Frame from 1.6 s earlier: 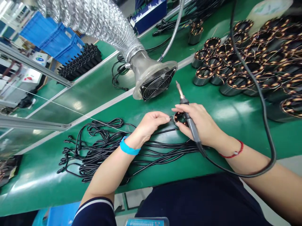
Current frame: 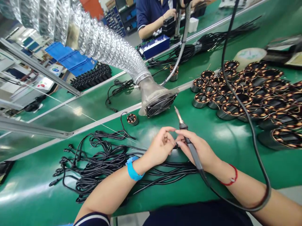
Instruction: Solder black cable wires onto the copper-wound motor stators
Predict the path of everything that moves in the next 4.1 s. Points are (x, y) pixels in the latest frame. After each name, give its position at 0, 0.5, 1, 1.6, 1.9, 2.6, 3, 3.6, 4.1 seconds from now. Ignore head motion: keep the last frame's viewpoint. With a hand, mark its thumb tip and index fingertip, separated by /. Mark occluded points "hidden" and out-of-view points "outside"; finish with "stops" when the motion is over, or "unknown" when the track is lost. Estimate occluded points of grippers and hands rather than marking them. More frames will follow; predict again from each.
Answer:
soldering iron: (189, 142) (204, 110) (207, 133) (188, 141) (189, 140) stops
copper-wound motor stator: (201, 100) (199, 101) (183, 134) (171, 144) (172, 143) (173, 142) (173, 141) (174, 140) (176, 141)
black power cable: (139, 149) (134, 151) (147, 155) stops
thin solder wire: (97, 122) (95, 119) (84, 119) (98, 120) (95, 121) (92, 121) (99, 116) (94, 120) (80, 125)
left hand: (177, 142)/(176, 133) (172, 144)/(169, 146) (163, 134)/(162, 136) (164, 141)/(172, 137) (169, 150)/(168, 152) (171, 140)/(171, 146) (171, 144)/(170, 144) (172, 141)/(168, 142) (155, 121)/(158, 124)
right hand: (179, 141)/(173, 132) (205, 111)/(193, 109) (194, 133)/(193, 131) (178, 147)/(175, 130) (176, 147)/(176, 131) (176, 148)/(176, 132) (178, 146)/(179, 131) (179, 145)/(177, 130) (179, 144)/(176, 129)

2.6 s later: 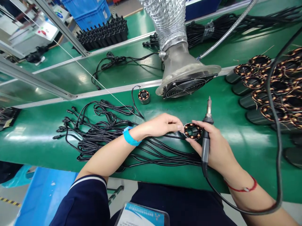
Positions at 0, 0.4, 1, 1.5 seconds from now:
thin solder wire: (101, 85) (109, 81) (104, 84) (87, 84)
left hand: (185, 128)/(183, 134) (183, 133)/(181, 132) (186, 129)/(181, 130) (176, 103)/(177, 107)

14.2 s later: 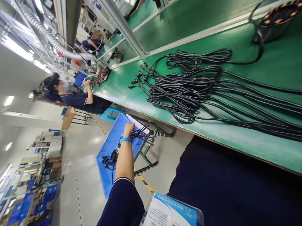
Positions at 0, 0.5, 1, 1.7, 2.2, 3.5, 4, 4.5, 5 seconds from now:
black power cable: hidden hidden (297, 46) outside outside (279, 54) (277, 55) stops
bundle of black cables: (124, 146) (130, 137) (134, 143) hidden hidden hidden hidden hidden hidden
left hand: (136, 121)/(134, 122) (142, 116)/(139, 117) unknown

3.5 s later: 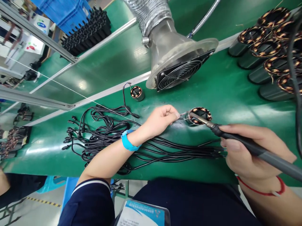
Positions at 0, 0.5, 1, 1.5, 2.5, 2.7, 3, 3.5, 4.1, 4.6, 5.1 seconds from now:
soldering iron: (245, 143) (240, 143) (238, 143) (235, 141) (210, 124) (211, 125) (239, 149) (236, 158) (236, 157) (236, 158) (235, 143)
thin solder wire: (87, 98) (94, 100) (97, 100) (96, 99) (97, 92) (98, 93) (95, 99) (100, 102) (102, 107) stops
left hand: (180, 115)/(176, 118) (180, 115)/(176, 118) (180, 115)/(177, 118) (180, 114)/(177, 117) (181, 119)/(179, 122) (178, 120)/(177, 123) (179, 124)/(176, 126) (180, 124)/(177, 126) (181, 123)/(178, 124) stops
right hand: (218, 136)/(216, 127) (216, 135)/(213, 125) (219, 137)/(214, 133) (211, 133)/(214, 119) (189, 119)/(188, 103) (191, 119)/(191, 102) (212, 139)/(217, 124) (218, 151)/(217, 143) (216, 150)/(217, 145) (216, 150)/(215, 143) (207, 133)/(215, 112)

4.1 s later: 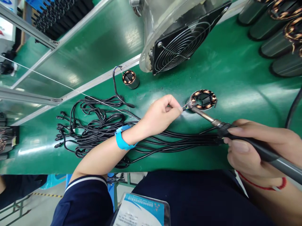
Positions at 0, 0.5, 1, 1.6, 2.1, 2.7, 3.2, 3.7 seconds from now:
soldering iron: (250, 143) (250, 144) (253, 127) (219, 116) (224, 116) (268, 164) (256, 159) (255, 158)
thin solder wire: (85, 95) (87, 96) (85, 94) (78, 91) (84, 78) (86, 88) (90, 89) (91, 89)
left hand: (181, 109)/(178, 111) (180, 109)/(177, 110) (179, 109)/(178, 110) (182, 106)/(180, 110) (185, 111)/(189, 112) (182, 113)/(182, 117) stops
right hand: (223, 137)/(225, 131) (224, 136)/(224, 129) (214, 118)/(230, 87) (196, 109)/(200, 87) (195, 110)/(199, 87) (234, 151)/(237, 143) (231, 148)/(228, 145) (229, 147)/(228, 145)

